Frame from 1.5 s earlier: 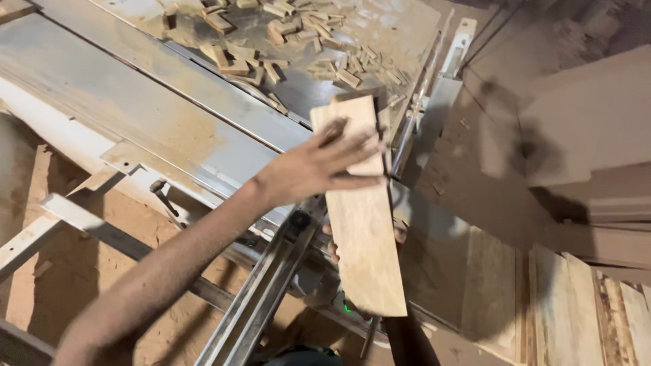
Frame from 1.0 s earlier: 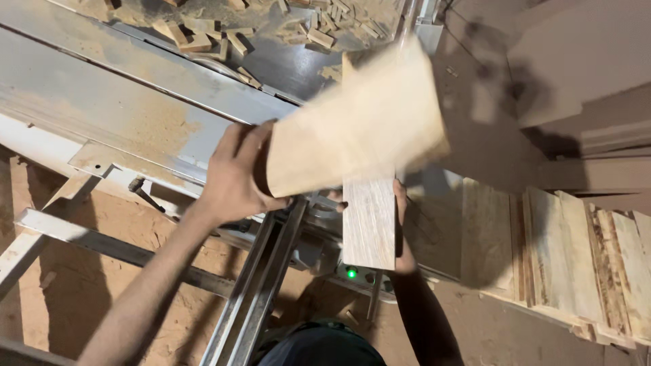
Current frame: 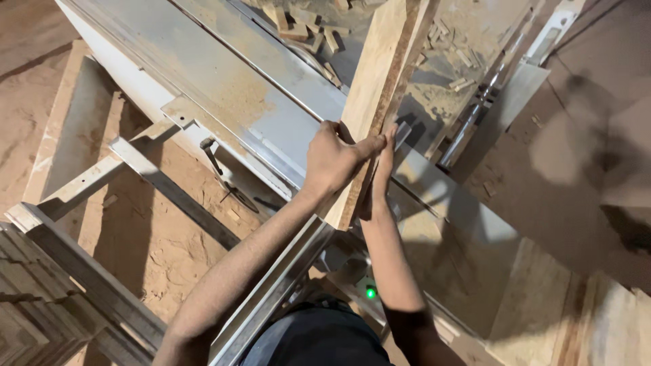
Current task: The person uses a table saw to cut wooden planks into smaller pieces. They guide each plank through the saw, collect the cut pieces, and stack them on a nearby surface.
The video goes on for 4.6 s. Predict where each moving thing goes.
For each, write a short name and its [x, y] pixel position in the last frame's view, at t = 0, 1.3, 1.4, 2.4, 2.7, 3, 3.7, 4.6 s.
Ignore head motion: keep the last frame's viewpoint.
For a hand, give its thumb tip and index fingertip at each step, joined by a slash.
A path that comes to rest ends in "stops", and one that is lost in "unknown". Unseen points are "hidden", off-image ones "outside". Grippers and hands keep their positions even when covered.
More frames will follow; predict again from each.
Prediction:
pair of wooden planks: [374, 107] [388, 101] [392, 92] [402, 75] [357, 113] [345, 142] [360, 152] [361, 157]
left hand: [378, 140]/[348, 137] [373, 131]/[369, 107] [372, 138]/[361, 99] [373, 167]/[347, 113] [334, 179]/[318, 129] [327, 192]/[318, 146] [303, 197]/[310, 168] [318, 203]/[315, 185]
right hand: [395, 130]/[363, 113] [389, 118]/[370, 107] [393, 117]/[372, 106] [396, 101]/[376, 91] [404, 97]/[392, 93] [405, 99]/[412, 92] [397, 114]/[402, 110] [399, 119]/[400, 114]

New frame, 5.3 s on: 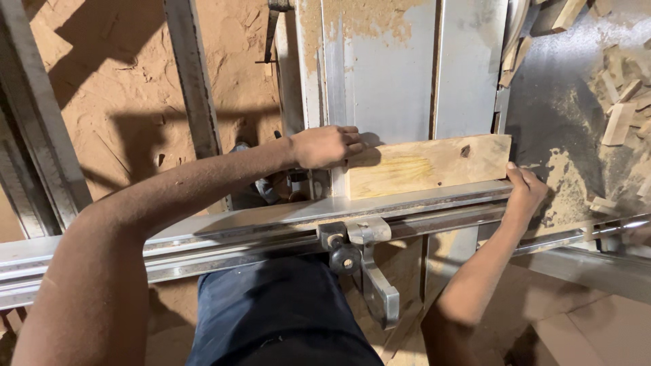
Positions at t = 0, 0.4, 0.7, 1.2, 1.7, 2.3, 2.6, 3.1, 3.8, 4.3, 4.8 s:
pair of wooden planks: [429, 166] [424, 166] [429, 163] [431, 161] [427, 160] [424, 156] [431, 154] [439, 155] [461, 159] [476, 152] [476, 152]
metal flip stop: [377, 283] [377, 283] [377, 283] [377, 283] [377, 283] [377, 283] [377, 283] [374, 264] [314, 215] [294, 207] [305, 182]
left hand: [348, 167]/[363, 147] [342, 154]/[356, 152] [331, 161]/[358, 142] [331, 162]/[364, 139] [336, 164]/[365, 142] [338, 164]/[369, 142] [344, 158]/[372, 140] [388, 342]/[392, 341] [363, 121]/[349, 149] [339, 119]/[349, 121] [374, 109]/[382, 105]
right hand: [509, 166]/[510, 164] [505, 165]/[507, 164] [505, 164]/[505, 166] [509, 169]/[506, 161] [510, 169]/[508, 159] [512, 170]/[508, 156] [516, 169]/[513, 158] [523, 170]/[522, 162] [521, 175]/[518, 161] [528, 179]/[526, 163] [532, 169]/[535, 160]

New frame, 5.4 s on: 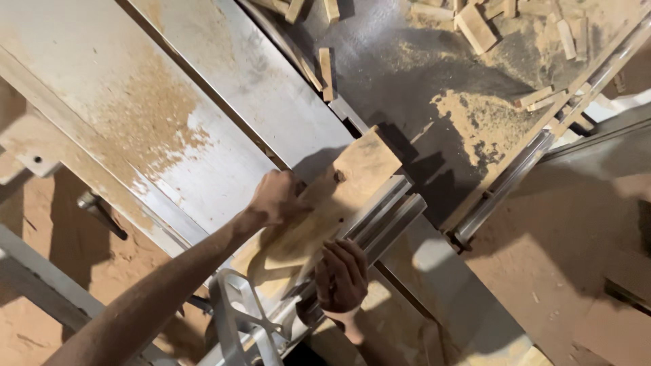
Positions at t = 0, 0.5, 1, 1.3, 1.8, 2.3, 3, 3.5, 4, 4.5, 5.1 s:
pair of wooden planks: [320, 211] [319, 193] [311, 201] [307, 203] [305, 204] [306, 202] [308, 205] [305, 202] [306, 176] [312, 197] [301, 224]
sliding saw carriage with metal fence: [239, 351] [272, 319] [281, 310] [277, 317] [273, 315] [272, 313] [274, 311] [273, 309] [261, 304] [264, 326] outside
left hand: [307, 205]/[294, 193] [305, 200]/[296, 193] [306, 200]/[293, 192] [305, 198]/[294, 188] [304, 199]/[293, 189] [301, 197]/[289, 188] [300, 192]/[288, 183] [294, 188]/[280, 181] [284, 154]/[266, 149] [292, 161]/[273, 152] [295, 174]/[279, 156]
right hand: [318, 259]/[321, 250] [307, 263]/[308, 256] [303, 261]/[303, 257] [300, 261]/[301, 259] [297, 261]/[298, 259] [297, 260]/[299, 256] [296, 258]/[299, 254] [294, 252]/[298, 247] [291, 219]/[293, 214] [300, 224]/[301, 225] [295, 245]/[294, 240]

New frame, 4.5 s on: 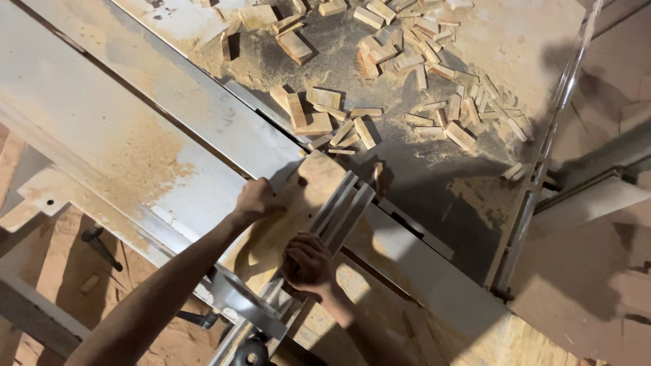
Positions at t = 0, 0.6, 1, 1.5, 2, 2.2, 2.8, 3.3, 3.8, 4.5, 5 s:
pair of wooden planks: [288, 219] [288, 229] [294, 230] [292, 226] [292, 223] [295, 225] [237, 293] [289, 187] [293, 229] [305, 221] [303, 219]
sliding saw carriage with metal fence: [249, 336] [249, 338] [243, 341] outside stops
metal flip stop: [247, 303] [247, 303] [233, 323] outside outside outside outside outside outside outside outside
left hand: [284, 208]/[269, 201] [287, 219]/[274, 206] [294, 225]/[277, 216] [301, 220]/[277, 205] [297, 221]/[289, 204] [301, 223]/[286, 207] [194, 278]/[198, 266] [257, 219]/[255, 219] [277, 241]/[273, 222] outside [173, 301]/[175, 316]
right hand: [286, 254]/[287, 254] [280, 269]/[279, 266] [243, 362]/[248, 321] [335, 348]/[335, 335] [315, 168]/[324, 155] [324, 152]/[325, 150] [287, 241]/[271, 236] [269, 243]/[285, 217] [347, 177]/[356, 167] [354, 169]/[363, 172] [362, 171]/[369, 187]

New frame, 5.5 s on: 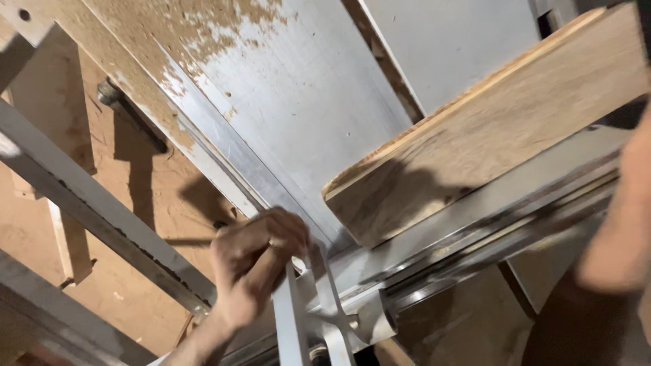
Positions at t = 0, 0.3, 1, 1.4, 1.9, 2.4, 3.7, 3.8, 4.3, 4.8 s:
pair of wooden planks: [488, 132] [482, 150] [456, 176] [442, 188] [436, 186] [433, 182] [431, 175] [428, 172] [429, 170] [428, 167]
sliding saw carriage with metal fence: [259, 341] [259, 341] [259, 341] [259, 341] [259, 341] [259, 341] [259, 341] [259, 341] [314, 304] [327, 285]
metal flip stop: [308, 310] [377, 346] stops
left hand: [292, 246]/[301, 257] [349, 186]/[352, 172] [362, 201]/[361, 201] [384, 195]/[384, 188] [396, 171]/[403, 161] [404, 172]/[392, 163] [417, 171]/[410, 145] [419, 171]/[409, 141] [416, 165]/[396, 135] [413, 153]/[395, 133]
right hand: outside/[637, 88] [650, 84]/[643, 114] [566, 101]/[583, 128] [551, 97]/[563, 114] [549, 106]/[560, 113] [554, 104]/[555, 117] [554, 102]/[556, 98] [560, 98]/[555, 94] [438, 239]/[442, 224] [427, 257]/[434, 247]

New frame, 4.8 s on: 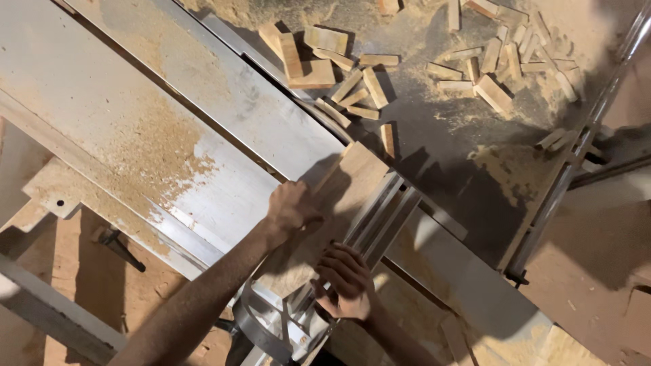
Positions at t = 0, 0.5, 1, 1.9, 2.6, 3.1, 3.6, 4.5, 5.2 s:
pair of wooden planks: [320, 219] [315, 208] [303, 200] [316, 204] [332, 223] outside outside outside outside
sliding saw carriage with metal fence: [270, 346] [267, 343] [267, 323] [268, 314] [277, 333] stops
metal flip stop: [267, 323] [267, 323] [267, 323] [272, 315] outside outside outside hidden hidden
left hand: [319, 214]/[305, 202] [313, 199]/[303, 185] [293, 195]/[279, 188] [317, 201]/[295, 194] [341, 221]/[327, 209] outside outside outside outside
right hand: [315, 277]/[319, 269] [312, 266]/[317, 257] [304, 250]/[308, 249] [265, 330]/[265, 318] outside outside/[430, 364] outside outside outside

